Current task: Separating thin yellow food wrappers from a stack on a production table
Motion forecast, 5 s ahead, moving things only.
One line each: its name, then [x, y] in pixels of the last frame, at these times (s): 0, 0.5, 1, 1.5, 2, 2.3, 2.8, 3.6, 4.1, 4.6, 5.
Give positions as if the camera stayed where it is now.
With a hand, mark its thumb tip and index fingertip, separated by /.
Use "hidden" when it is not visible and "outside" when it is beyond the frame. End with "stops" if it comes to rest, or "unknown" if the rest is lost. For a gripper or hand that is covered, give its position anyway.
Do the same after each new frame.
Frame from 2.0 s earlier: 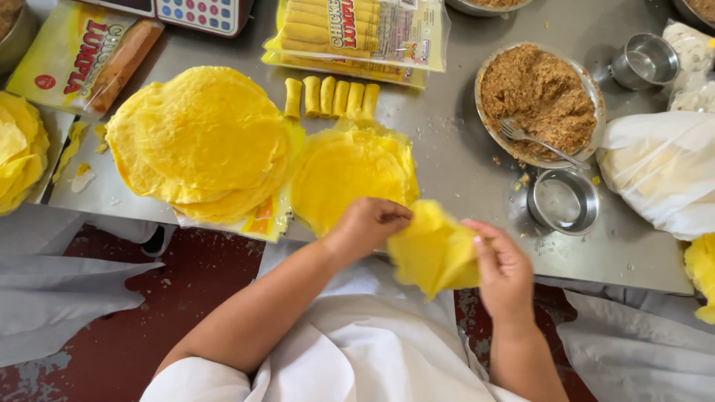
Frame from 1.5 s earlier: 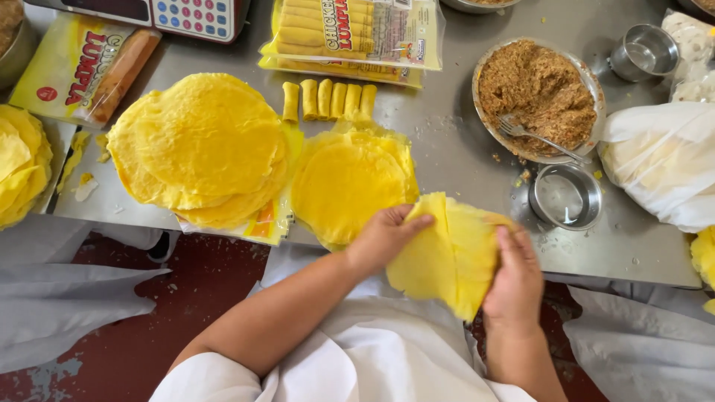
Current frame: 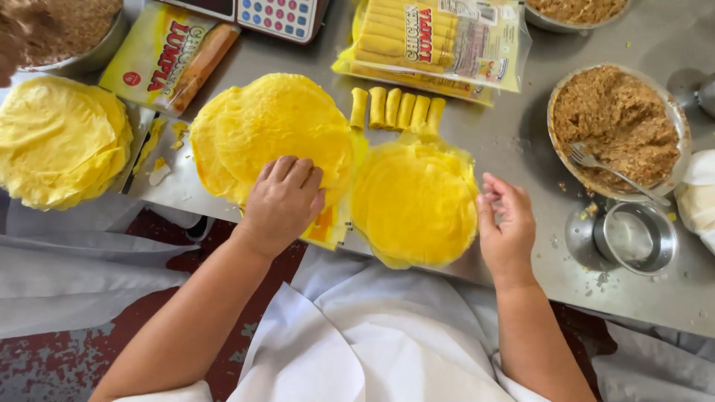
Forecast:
thin yellow wrapper: [279, 132] [371, 178] [429, 197] [439, 210] [435, 220] [457, 214] [450, 210] [436, 203] [438, 203] [442, 209] [447, 211]
thin yellow wrapper: hidden hidden hidden hidden hidden hidden [184, 89] [285, 149] stops
left hand: [324, 189]/[318, 174] [392, 193]/[383, 173] [432, 217]/[432, 216] [411, 207]/[416, 208] [392, 207]/[404, 197] [425, 197]/[433, 216] [184, 87]/[188, 87] [439, 243]/[437, 233] [447, 251]/[443, 246] [444, 229]/[444, 226] [470, 249]/[471, 238]
right hand: [480, 198]/[489, 176] [402, 220]/[405, 186] [431, 242]/[451, 207] [466, 229]/[459, 239] [491, 226]/[485, 218] [500, 197]/[485, 199] [487, 198]/[482, 196] [472, 250]/[466, 238] [453, 254]/[458, 242] [463, 254]/[466, 245] [465, 261]/[482, 243]

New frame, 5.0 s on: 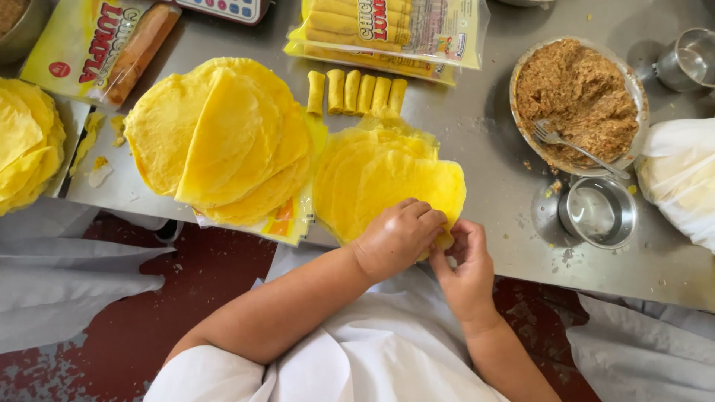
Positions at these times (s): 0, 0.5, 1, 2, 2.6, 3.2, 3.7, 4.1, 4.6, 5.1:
thin yellow wrapper: [411, 195] [414, 205] [410, 201] [416, 216] [461, 233] [464, 220] [411, 206] [412, 210] [415, 221] [410, 214]
thin yellow wrapper: hidden hidden hidden hidden [413, 209] [170, 90] [371, 176] stops
left hand: [440, 233]/[440, 222] [433, 232]/[433, 201] [431, 220]/[440, 199] [433, 225]/[442, 217] [395, 172]/[399, 186] [162, 83]/[179, 142] [418, 215]/[419, 214] [392, 207]/[397, 210] [389, 207]/[398, 200] [427, 229]/[430, 221]
right hand: [435, 245]/[450, 226] [453, 239]/[444, 215] [434, 252]/[461, 212] [443, 231]/[448, 214] [517, 222]/[500, 227] [511, 197]/[512, 179] [444, 218]/[436, 211] [442, 223]/[448, 229] [462, 243]/[456, 231] [382, 275]/[442, 200]

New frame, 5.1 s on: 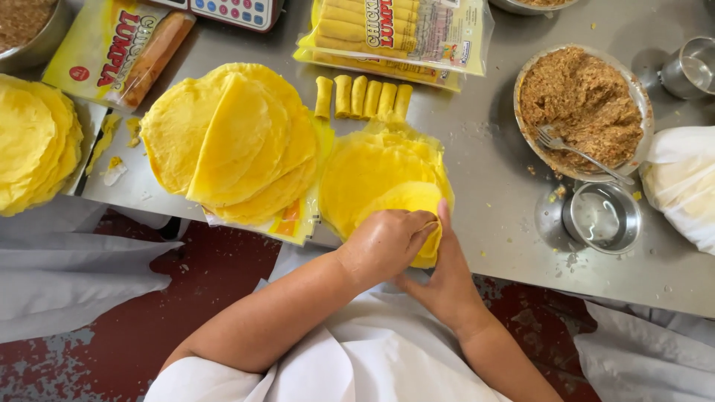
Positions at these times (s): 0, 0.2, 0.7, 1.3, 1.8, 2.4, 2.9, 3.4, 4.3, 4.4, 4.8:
thin yellow wrapper: [413, 214] [430, 243] [434, 243] [511, 243] [418, 192] [382, 200] hidden hidden hidden hidden hidden
thin yellow wrapper: [237, 140] [237, 140] [237, 140] [237, 140] [237, 140] [231, 140] [400, 186] [394, 185] [398, 189] [401, 192] [414, 192]
left hand: [429, 229]/[433, 222] [421, 226]/[432, 216] [407, 221]/[415, 215] [356, 137]/[347, 167] [367, 231]/[367, 231] [222, 130]/[223, 133] [363, 146]/[368, 147] [446, 225]/[437, 209] [428, 212]/[430, 211] [414, 193]/[417, 196] [400, 188]/[401, 179]
right hand: [385, 274]/[445, 202] [457, 236]/[458, 204] [480, 231]/[464, 227] [541, 224]/[534, 222] [459, 174]/[452, 164] [416, 203]/[415, 177] [446, 201]/[439, 183] [456, 214]/[450, 205] [440, 221]/[443, 216] [451, 215]/[449, 214] [455, 219]/[457, 210]

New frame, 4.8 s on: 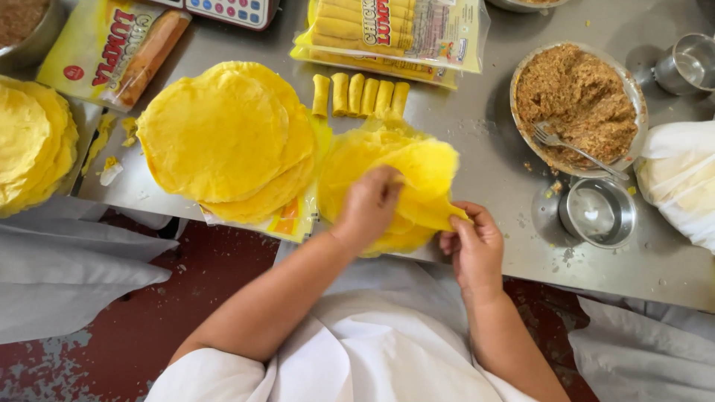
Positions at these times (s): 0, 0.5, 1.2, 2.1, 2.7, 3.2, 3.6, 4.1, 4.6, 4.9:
thin yellow wrapper: [411, 190] [399, 213] [447, 226] [476, 181] [378, 188] stops
thin yellow wrapper: [214, 134] [214, 134] [214, 134] [214, 134] [215, 127] [305, 157] [371, 200] [383, 218] [364, 208] [237, 182]
thin yellow wrapper: hidden hidden hidden hidden hidden hidden hidden hidden [451, 196] [549, 192]
left hand: [397, 186]/[399, 177] [383, 183]/[398, 176] [424, 186]/[421, 203] [411, 256]/[419, 238] [234, 181]/[234, 178] [309, 177]/[317, 171] [377, 199]/[381, 194] [364, 191]/[369, 172] [367, 164]/[352, 163] [196, 150]/[195, 142]
right hand: [452, 216]/[455, 207] [470, 248]/[456, 240] [496, 202]/[478, 208] [557, 154]/[541, 145] [446, 187]/[452, 166] [378, 198]/[364, 178] [413, 209]/[406, 179] [435, 225]/[421, 196] [493, 204]/[485, 183] [591, 199]/[595, 175]

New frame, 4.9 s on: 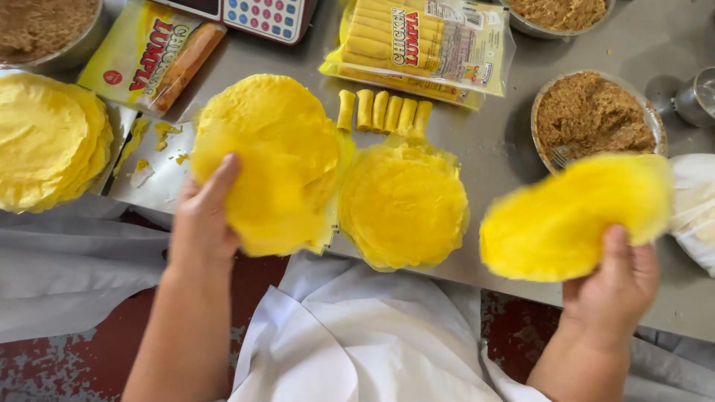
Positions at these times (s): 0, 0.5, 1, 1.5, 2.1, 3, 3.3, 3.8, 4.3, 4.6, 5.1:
thin yellow wrapper: [268, 190] [214, 212] [385, 190] [392, 197] [414, 228] [420, 252] [437, 260] [307, 222] [417, 210] [420, 213] [410, 223]
thin yellow wrapper: [572, 218] [288, 146] stops
left hand: [235, 158]/[231, 149] [181, 176]/[170, 154] [397, 225]/[399, 210] [418, 239]/[422, 218] [404, 232]/[403, 230] [400, 226]/[406, 212] [411, 207]/[419, 219] [297, 176]/[303, 170] [417, 212]/[411, 185] [441, 225]/[439, 211] [442, 242]/[426, 213]
right hand: [618, 229]/[622, 205] [364, 152]/[350, 144] [446, 216]/[408, 216] [431, 238]/[418, 227] [451, 259]/[451, 249] [475, 242]/[461, 240] [489, 234]/[477, 237] [530, 240]/[522, 235] [451, 226]/[467, 194] [443, 253]/[461, 214] [450, 244]/[444, 235]

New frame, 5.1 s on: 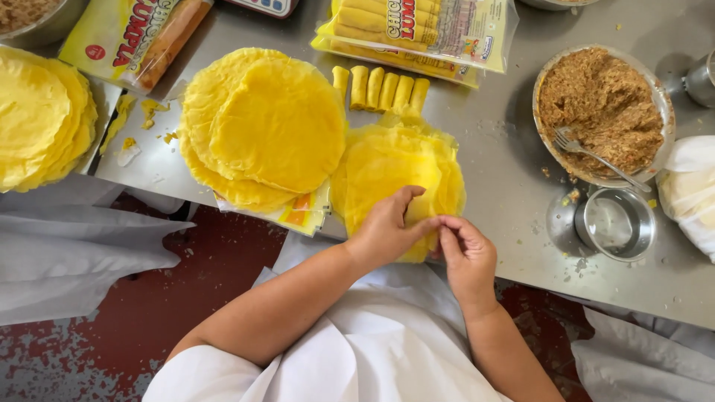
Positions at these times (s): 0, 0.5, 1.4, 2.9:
thin yellow wrapper: [402, 207] [407, 221] [421, 232] [451, 216]
left hand: [435, 226]/[420, 197] [435, 230]/[442, 225] [426, 234]/[443, 223] [373, 153]/[386, 163]
right hand: [444, 228]/[437, 219] [440, 238]/[459, 217] [430, 235]/[456, 204] [561, 230]/[559, 235]

